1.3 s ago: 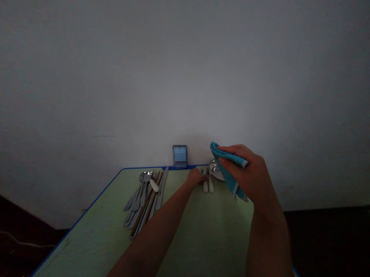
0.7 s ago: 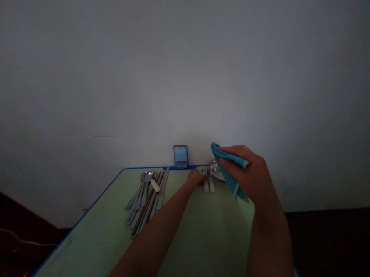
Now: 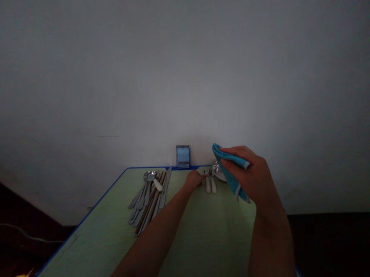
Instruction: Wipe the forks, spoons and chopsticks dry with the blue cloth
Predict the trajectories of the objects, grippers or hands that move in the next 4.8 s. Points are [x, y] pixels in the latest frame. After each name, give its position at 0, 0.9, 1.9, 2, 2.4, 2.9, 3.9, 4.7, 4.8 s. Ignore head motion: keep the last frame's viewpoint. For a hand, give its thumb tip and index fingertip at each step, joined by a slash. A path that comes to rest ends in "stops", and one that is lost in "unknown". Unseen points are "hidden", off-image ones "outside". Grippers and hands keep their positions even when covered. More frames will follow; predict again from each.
blue cloth: [231, 167] [227, 169] [224, 171] [224, 171] [225, 171] [225, 171] [225, 171] [223, 170] [222, 170]
white-handled fork: [156, 182] [156, 182] hidden hidden hidden hidden [155, 176] stops
left hand: [205, 176]/[203, 176] [187, 175]/[184, 175] [162, 179]/[159, 178] [162, 179]/[158, 179] [161, 180]/[156, 179] [160, 180]/[157, 178] stops
right hand: [224, 160]/[220, 151] [221, 162]/[217, 152] [217, 164]/[214, 154] [217, 163]/[214, 154] [218, 163]/[214, 154] [217, 163]/[214, 154] stops

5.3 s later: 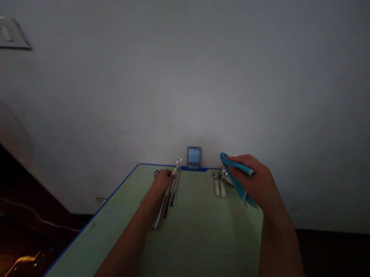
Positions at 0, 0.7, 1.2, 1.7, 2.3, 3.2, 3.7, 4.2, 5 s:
blue cloth: [236, 175] [236, 174] [234, 171] [227, 168] [210, 169] [208, 171] [210, 175] stops
white-handled fork: [175, 169] [186, 162] [190, 161] [193, 162] [192, 164] stops
left hand: [176, 175]/[174, 177] [183, 168]/[183, 169] [187, 168]/[187, 168] [192, 170]/[192, 169] [189, 174]/[190, 172] [188, 175]/[190, 172] stops
right hand: [231, 167]/[227, 158] [230, 168]/[225, 159] [229, 168]/[224, 159] [222, 170]/[216, 160] [214, 172]/[203, 160] [213, 178]/[199, 162] [216, 180]/[200, 164] [217, 180]/[201, 164] [219, 181]/[203, 164]

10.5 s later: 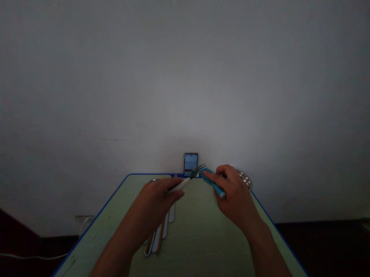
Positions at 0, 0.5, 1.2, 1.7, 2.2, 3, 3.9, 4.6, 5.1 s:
right hand: [220, 187]/[204, 172] [219, 186]/[208, 171] [215, 190]/[201, 175] [216, 192]/[198, 177] [216, 191]/[199, 176] [220, 190]/[203, 173] [219, 186]/[206, 172] [219, 187]/[206, 172] [215, 191]/[200, 177]

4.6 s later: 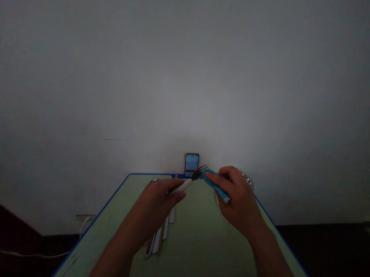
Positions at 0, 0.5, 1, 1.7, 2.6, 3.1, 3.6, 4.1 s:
right hand: [221, 189]/[207, 173] [217, 193]/[201, 178] [217, 193]/[201, 178] [222, 194]/[204, 176] [222, 189]/[207, 173] [223, 188]/[208, 173] [221, 187]/[210, 170] [222, 186]/[211, 168]

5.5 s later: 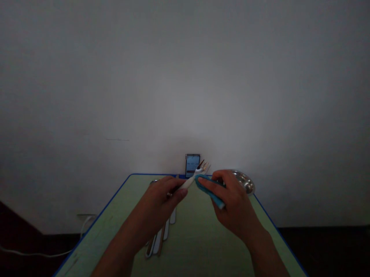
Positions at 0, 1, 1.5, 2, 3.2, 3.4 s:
blue cloth: [210, 189] [215, 186] [217, 184] [218, 185] [211, 191] [211, 190]
left hand: [186, 189]/[191, 185] [181, 191]/[188, 190] [180, 190]/[188, 187] [180, 191]/[188, 190] [185, 184]/[189, 190] [186, 184]/[190, 193]
right hand: [214, 195]/[199, 178] [220, 190]/[205, 174] [221, 189]/[208, 171] [221, 189]/[209, 170] [217, 197]/[200, 181] [217, 195]/[199, 180]

